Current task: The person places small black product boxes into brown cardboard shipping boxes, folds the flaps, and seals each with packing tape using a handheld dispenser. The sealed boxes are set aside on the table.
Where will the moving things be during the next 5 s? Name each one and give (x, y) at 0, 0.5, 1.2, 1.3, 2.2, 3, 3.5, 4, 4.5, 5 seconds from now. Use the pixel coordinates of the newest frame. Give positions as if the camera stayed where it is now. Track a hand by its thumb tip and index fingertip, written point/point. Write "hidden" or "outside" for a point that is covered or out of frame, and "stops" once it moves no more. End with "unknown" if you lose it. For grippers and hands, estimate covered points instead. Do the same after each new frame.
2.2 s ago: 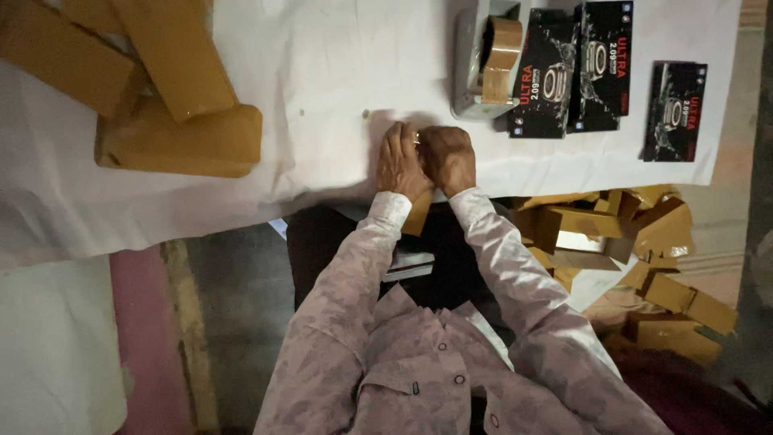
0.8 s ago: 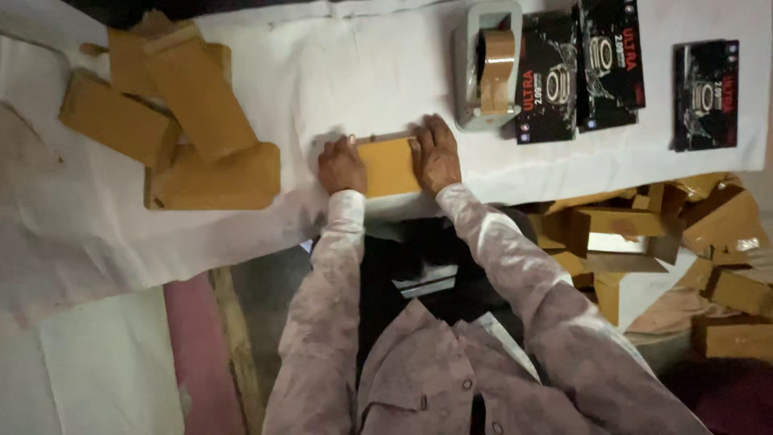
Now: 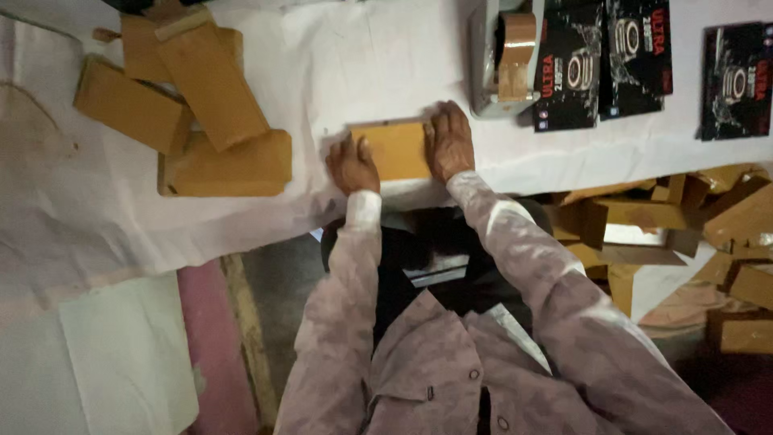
brown cardboard box: (395, 151) (381, 141) (407, 142) (403, 145) (406, 140) (398, 130) (398, 174) (389, 154) (443, 159) (769, 242)
left hand: (366, 140)/(357, 135) (330, 122)/(353, 128) (380, 134)/(372, 115) (380, 135)/(371, 118) (387, 122)/(371, 120) (341, 125)/(341, 117) (369, 132)/(362, 123) (376, 130)/(360, 129) (391, 171)/(395, 156) (376, 192)/(377, 191)
right hand: (429, 127)/(436, 115) (415, 152)/(416, 123) (387, 137)/(395, 94) (396, 127)/(406, 88) (419, 113)/(434, 106) (445, 101)/(441, 102) (433, 165)/(434, 159) (418, 164)/(427, 162) (475, 199)/(475, 184) (761, 254)/(746, 233)

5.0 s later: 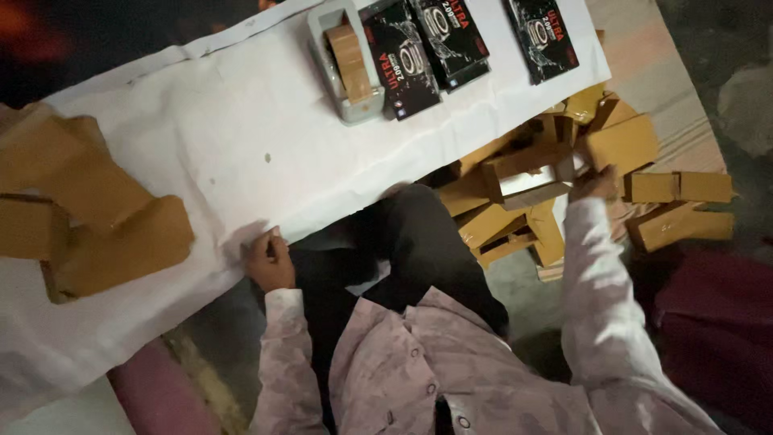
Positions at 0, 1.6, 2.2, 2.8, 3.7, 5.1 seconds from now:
brown cardboard box: (622, 145) hidden (564, 190) stops
brown cardboard box: (82, 175) (82, 175) (63, 168) (260, 159) (277, 169) (277, 180)
black ULTRA product box: (543, 36) (530, 36) (250, 166) (257, 136) stops
left hand: (275, 232)/(276, 231) (225, 189)/(224, 197) (144, 193)/(57, 216) (262, 226)/(206, 202) (242, 129)/(236, 138) (247, 176)/(224, 130)
right hand: (624, 157)/(608, 143) (539, 38)/(572, 41) (303, 188)/(319, 135) (297, 137)/(296, 109) (264, 115)/(262, 125) (297, 144)/(289, 132)

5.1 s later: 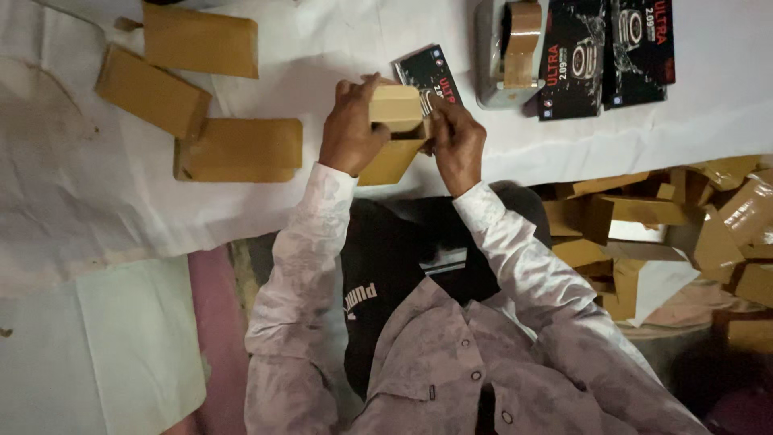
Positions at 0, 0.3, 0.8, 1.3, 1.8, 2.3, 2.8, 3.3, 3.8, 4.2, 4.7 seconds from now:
brown cardboard box: (390, 143) (387, 144) (385, 140) (375, 144) (383, 154) (379, 154) (376, 154) (411, 182) (432, 229) (436, 237) (426, 142)
black ULTRA product box: (430, 82) (430, 82) (430, 82) (427, 118) (432, 79) (331, 147) (371, 142) (371, 157) (404, 179) (419, 190) (425, 92)
left hand: (378, 128)/(377, 79) (364, 108)/(378, 80) (345, 98)/(369, 75) (337, 103)/(357, 78) (348, 104)/(367, 85) (348, 103)/(367, 81) (351, 112)/(359, 81) (357, 115)/(368, 115) (397, 164)/(399, 157) (418, 168)/(419, 161) (426, 102)/(405, 71)
right hand: (436, 113)/(432, 99) (441, 104)/(438, 97) (434, 127)/(455, 115) (431, 128)/(449, 124) (447, 109)/(458, 89) (404, 151)/(435, 73) (398, 144)/(391, 121) (401, 132)/(393, 121) (419, 173)/(423, 172) (436, 198)/(449, 170) (434, 100)/(455, 74)

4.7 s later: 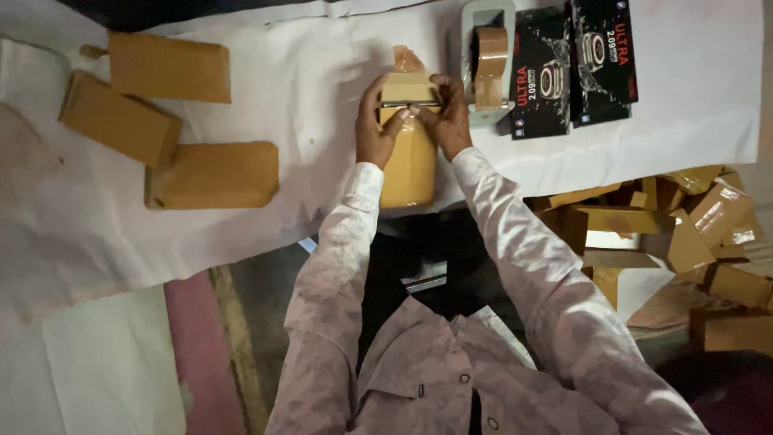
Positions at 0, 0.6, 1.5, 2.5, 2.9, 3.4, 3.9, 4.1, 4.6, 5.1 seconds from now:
brown cardboard box: (408, 151) (411, 154) (406, 148) (406, 145) (427, 130) (432, 123) (433, 124) (431, 125) (421, 150) (430, 160)
strip of brown packing tape: hidden hidden hidden hidden (496, 86) (496, 105) (492, 119) (489, 121) (436, 138) (421, 123)
left hand: (406, 112)/(385, 83) (406, 107)/(391, 97) (436, 156)/(414, 116) (439, 156)/(415, 105) (482, 133)/(429, 95) (475, 122)/(432, 91) (478, 123)/(431, 89) (477, 125)/(429, 87) (453, 157)/(415, 119) (457, 169)/(422, 136)
right hand: (414, 110)/(433, 85) (413, 109)/(439, 69) (438, 139)/(443, 115) (499, 106)/(512, 86) (500, 76)/(506, 90) (497, 117)/(504, 129) (492, 126)/(497, 132) (490, 126)/(495, 134) (449, 141)/(456, 145) (424, 113)/(434, 114)

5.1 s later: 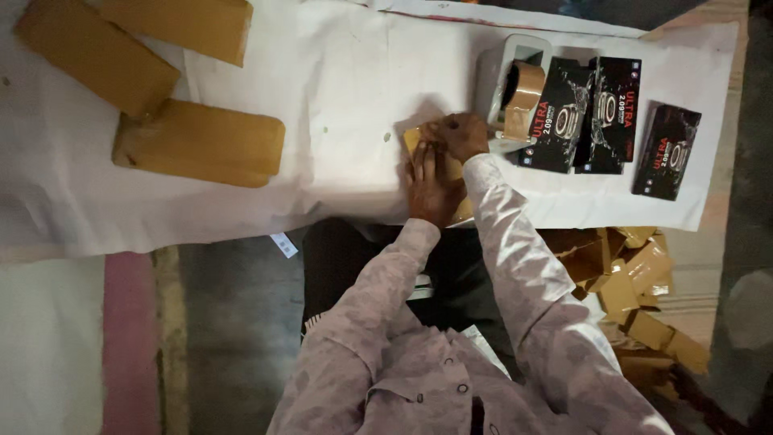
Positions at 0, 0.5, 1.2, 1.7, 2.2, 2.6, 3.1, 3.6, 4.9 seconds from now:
brown cardboard box: (435, 169) (441, 169) (440, 167) (443, 172) (438, 177) (416, 164) (402, 152) (409, 157) (411, 176)
left hand: (463, 184)/(438, 145) (459, 182)/(441, 151) (449, 185)/(433, 157) (445, 178)/(438, 165) (438, 150)/(431, 124) (397, 132)/(380, 119) (390, 133)/(372, 125) (383, 124)/(372, 124) (386, 163)/(353, 140)
right hand: (437, 123)/(443, 126) (441, 125)/(458, 130) (426, 153)/(433, 133) (440, 112)/(434, 110) (438, 181)/(436, 159) (439, 182)/(457, 157) (414, 142)/(432, 118) (428, 138)/(446, 117) (446, 171)/(465, 147)

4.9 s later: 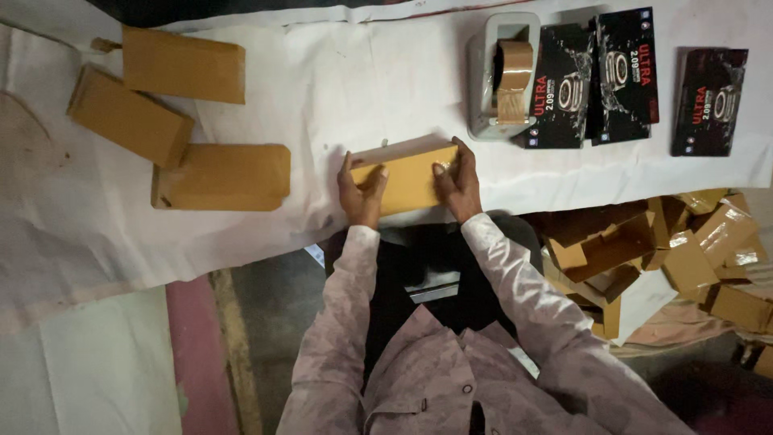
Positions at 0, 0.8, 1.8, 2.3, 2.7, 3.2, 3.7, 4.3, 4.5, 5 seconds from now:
brown cardboard box: (406, 180) (407, 162) (416, 190) (400, 139) (403, 132) (388, 141) (385, 139) (389, 137) stops
left hand: (380, 171)/(346, 155) (363, 141)/(362, 165) (441, 220)/(438, 163) (409, 178)/(394, 117) (416, 159)/(398, 102) (358, 119)/(332, 124) (340, 115)/(335, 130) (342, 117)/(333, 143) (343, 114)/(333, 134) (351, 125)/(330, 140)
right hand: (439, 170)/(456, 141) (452, 137)/(453, 123) (456, 170)/(462, 158) (419, 129)/(434, 102) (399, 118)/(437, 88) (409, 107)/(451, 84) (422, 100)/(441, 97) (425, 98)/(443, 92) stops

